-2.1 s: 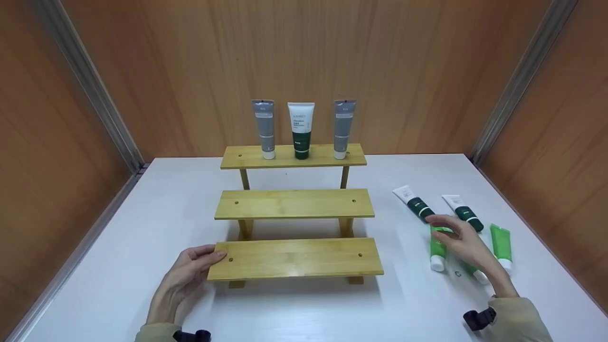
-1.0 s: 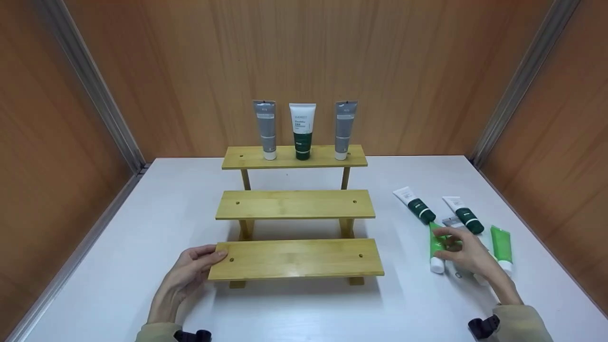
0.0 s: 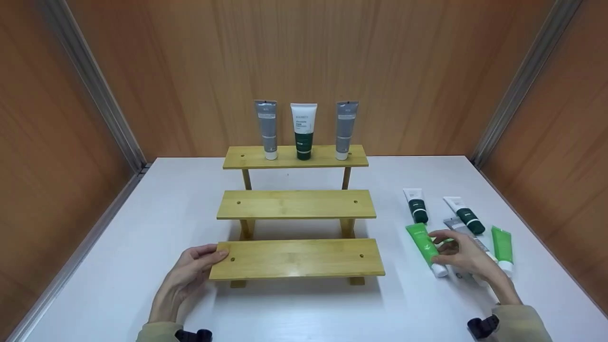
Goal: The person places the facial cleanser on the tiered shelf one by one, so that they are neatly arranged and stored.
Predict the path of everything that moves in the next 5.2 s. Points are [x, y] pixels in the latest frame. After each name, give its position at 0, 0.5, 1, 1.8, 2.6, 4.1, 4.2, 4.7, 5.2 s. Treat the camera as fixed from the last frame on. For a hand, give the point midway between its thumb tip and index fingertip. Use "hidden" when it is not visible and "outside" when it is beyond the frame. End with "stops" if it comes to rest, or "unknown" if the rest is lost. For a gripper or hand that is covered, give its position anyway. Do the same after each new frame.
bright green tube with white cap: [427, 250] [424, 249] [424, 249] [423, 248] [421, 242] [400, 203] [396, 200] [377, 187] [353, 179]
right hand: [425, 249] [425, 252] [423, 252] [426, 252] [425, 248] [395, 213] [391, 210] [371, 198] [346, 190]

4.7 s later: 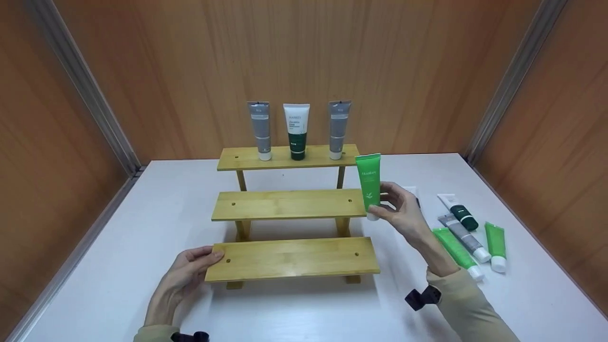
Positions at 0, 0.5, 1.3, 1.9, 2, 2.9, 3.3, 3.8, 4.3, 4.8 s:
bright green tube with white cap: [371, 186] [346, 178] [313, 167] [283, 171] [279, 172] [262, 174] [258, 176] stops
right hand: [365, 197] [340, 190] [306, 179] [277, 182] [273, 182] [256, 185] [253, 186] [252, 186] [263, 183] [348, 182]

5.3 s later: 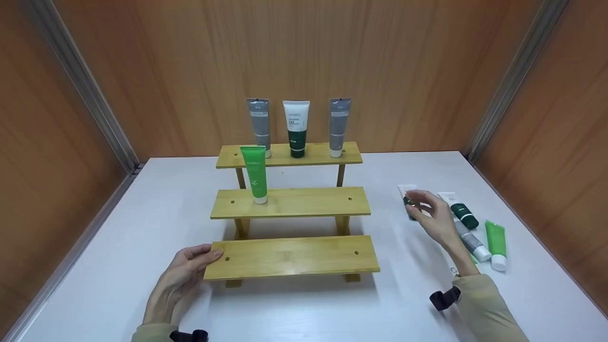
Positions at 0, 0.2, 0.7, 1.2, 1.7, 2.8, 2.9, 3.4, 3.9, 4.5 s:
white and dark green tube: [409, 200] [409, 200] [411, 202] [411, 201] [414, 205] [410, 215] stops
right hand: [402, 200] [405, 208] [407, 215] [405, 218] [409, 224] [416, 231] [417, 228] [417, 216] [413, 216] [411, 220]

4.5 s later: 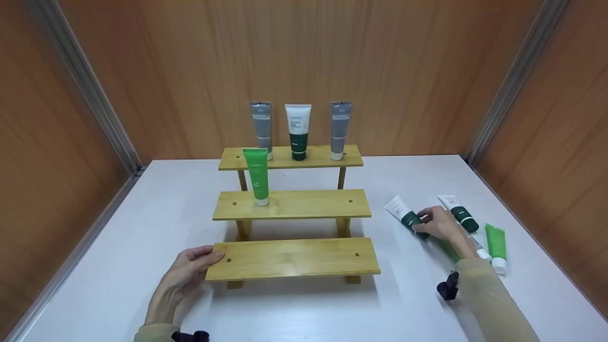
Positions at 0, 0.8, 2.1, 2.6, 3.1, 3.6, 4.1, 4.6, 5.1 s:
white and dark green tube: [407, 217] [407, 212] [404, 200] [401, 193] [389, 182] [367, 176] [349, 176] [330, 176] [312, 178]
right hand: [411, 222] [412, 219] [401, 210] [397, 201] [385, 192] [361, 186] [341, 185] [322, 186] [306, 188]

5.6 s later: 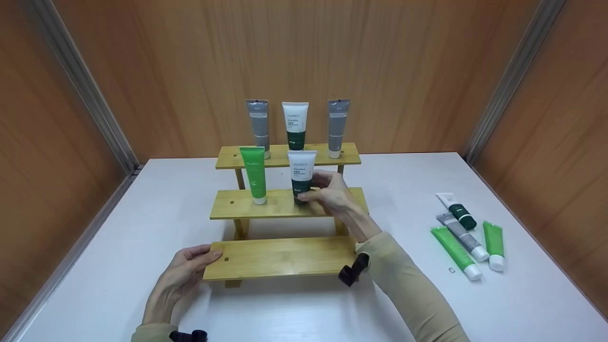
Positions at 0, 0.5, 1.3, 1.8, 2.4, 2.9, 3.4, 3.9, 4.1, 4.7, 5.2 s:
right hand: [295, 186] [292, 187] [292, 186] [309, 187] [391, 214] [446, 239] [455, 248] [453, 250] [453, 251] [450, 258] [450, 259]

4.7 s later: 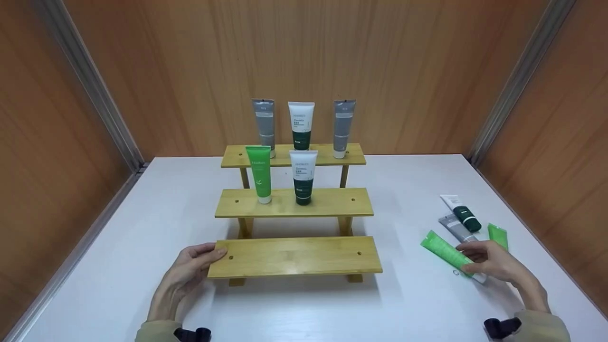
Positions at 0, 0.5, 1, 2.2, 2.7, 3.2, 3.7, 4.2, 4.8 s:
bright green tube with white cap: [453, 256] [452, 256] [453, 251] [438, 233] [424, 222] [409, 210] [397, 197] [389, 185] [375, 179]
right hand: [455, 260] [454, 261] [454, 257] [438, 240] [422, 231] [402, 217] [389, 204] [379, 193] [364, 185]

